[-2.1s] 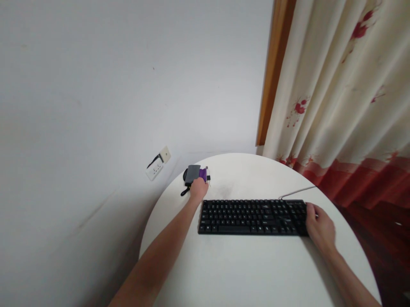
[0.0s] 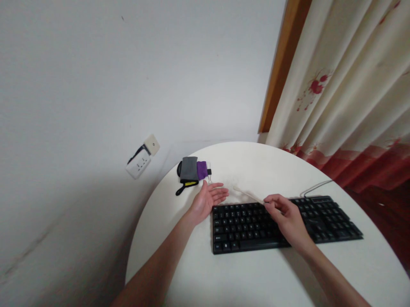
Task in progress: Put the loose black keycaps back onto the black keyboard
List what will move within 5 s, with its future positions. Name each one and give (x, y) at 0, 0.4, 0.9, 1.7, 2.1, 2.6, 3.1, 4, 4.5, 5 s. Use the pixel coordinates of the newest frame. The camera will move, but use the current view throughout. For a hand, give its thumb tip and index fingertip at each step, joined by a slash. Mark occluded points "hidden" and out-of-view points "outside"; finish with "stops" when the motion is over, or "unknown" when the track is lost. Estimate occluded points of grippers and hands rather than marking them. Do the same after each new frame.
beige toothbrush with dark bristles: (253, 197) (245, 207) (236, 207) (247, 206) (258, 204) (276, 200) (292, 198) (335, 195) (355, 199) (383, 192)
right hand: (266, 203)/(263, 203) (256, 200)/(251, 206) (244, 198)/(243, 205) (256, 198)/(256, 207) (266, 195)/(266, 203) (284, 192)/(282, 204) (300, 190)/(300, 200) (348, 189)/(341, 195) (372, 197)/(362, 199) (408, 194)/(396, 188)

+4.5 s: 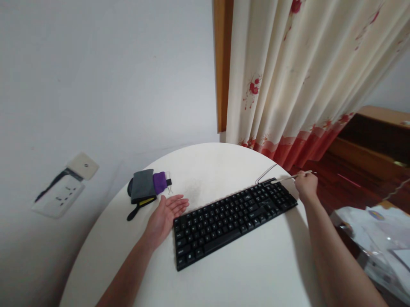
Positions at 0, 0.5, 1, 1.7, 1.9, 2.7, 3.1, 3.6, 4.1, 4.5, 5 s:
beige toothbrush with dark bristles: (291, 177) (302, 169) (250, 178) (192, 228) (192, 229) (208, 219) (214, 215) (221, 211) (232, 205) (241, 201) (247, 196)
right hand: (301, 173)/(297, 176) (315, 167)/(310, 164) (257, 178)/(256, 177) (202, 220)/(202, 222) (200, 221)/(200, 223) (214, 209)/(217, 213) (220, 207)/(223, 211) (228, 203)/(231, 208) (240, 196)/(240, 200) (248, 192)/(248, 196) (254, 187)/(255, 187)

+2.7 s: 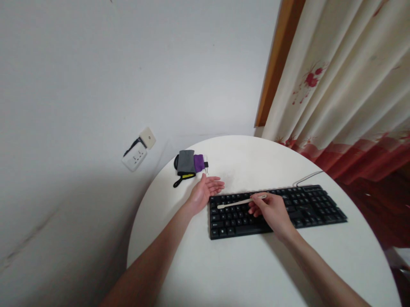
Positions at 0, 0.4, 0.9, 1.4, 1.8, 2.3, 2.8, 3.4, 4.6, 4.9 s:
beige toothbrush with dark bristles: (242, 202) (248, 201) (255, 199) (266, 197) (276, 196) (283, 193) (299, 192) (322, 190) (361, 189) (372, 184)
right hand: (250, 195)/(251, 200) (256, 195)/(257, 200) (264, 194)/(265, 199) (277, 191)/(276, 194) (286, 189)/(285, 192) (293, 186)/(295, 185) (310, 185)/(312, 184) (336, 183)/(337, 178) (384, 188)/(385, 182) (393, 189)/(398, 183)

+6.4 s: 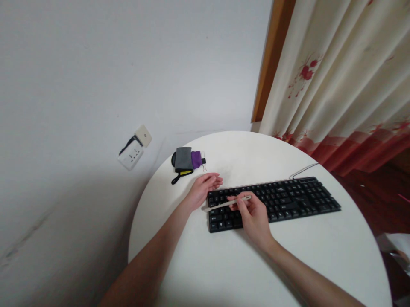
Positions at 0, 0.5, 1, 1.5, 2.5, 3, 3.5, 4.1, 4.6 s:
beige toothbrush with dark bristles: (227, 204) (229, 203) (234, 204) (252, 200) (286, 194) (306, 189) (329, 183) (352, 181) (373, 172)
left hand: (216, 177)/(219, 176) (223, 196)/(224, 182) (222, 196)/(224, 182) (223, 196)/(225, 182) (220, 182)/(224, 181) (219, 181)/(224, 180) (219, 179)/(224, 181) stops
right hand: (238, 199)/(238, 200) (241, 196)/(240, 199) (246, 198)/(247, 203) (264, 195)/(265, 199) (297, 189)/(299, 193) (317, 185)/(316, 183) (343, 175)/(350, 168) (372, 179)/(381, 169) (395, 176)/outside

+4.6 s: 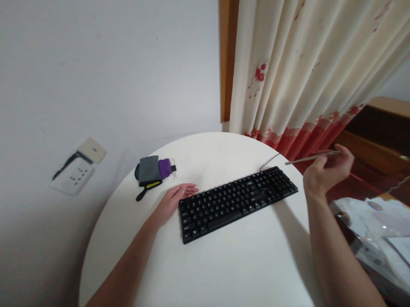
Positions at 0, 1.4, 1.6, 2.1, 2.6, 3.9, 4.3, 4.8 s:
beige toothbrush with dark bristles: (312, 158) (193, 219) (194, 218) (196, 216) (202, 215) (238, 197) (222, 203) (253, 192)
right hand: (325, 158)/(336, 146) (204, 209)/(205, 208) (205, 208)/(206, 207) (208, 205)/(209, 204) (215, 207)/(217, 207) (249, 188)/(251, 189) (234, 194)/(236, 196) (263, 183)/(265, 185)

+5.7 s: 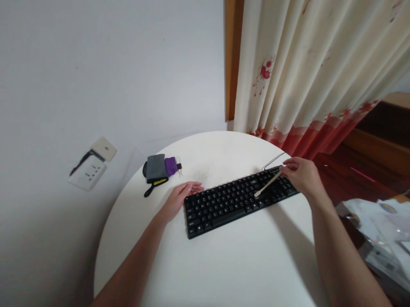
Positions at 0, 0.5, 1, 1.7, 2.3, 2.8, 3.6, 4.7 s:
beige toothbrush with dark bristles: (271, 181) (292, 175) (314, 170) (292, 150) (222, 197) (204, 216) (212, 222) (207, 221)

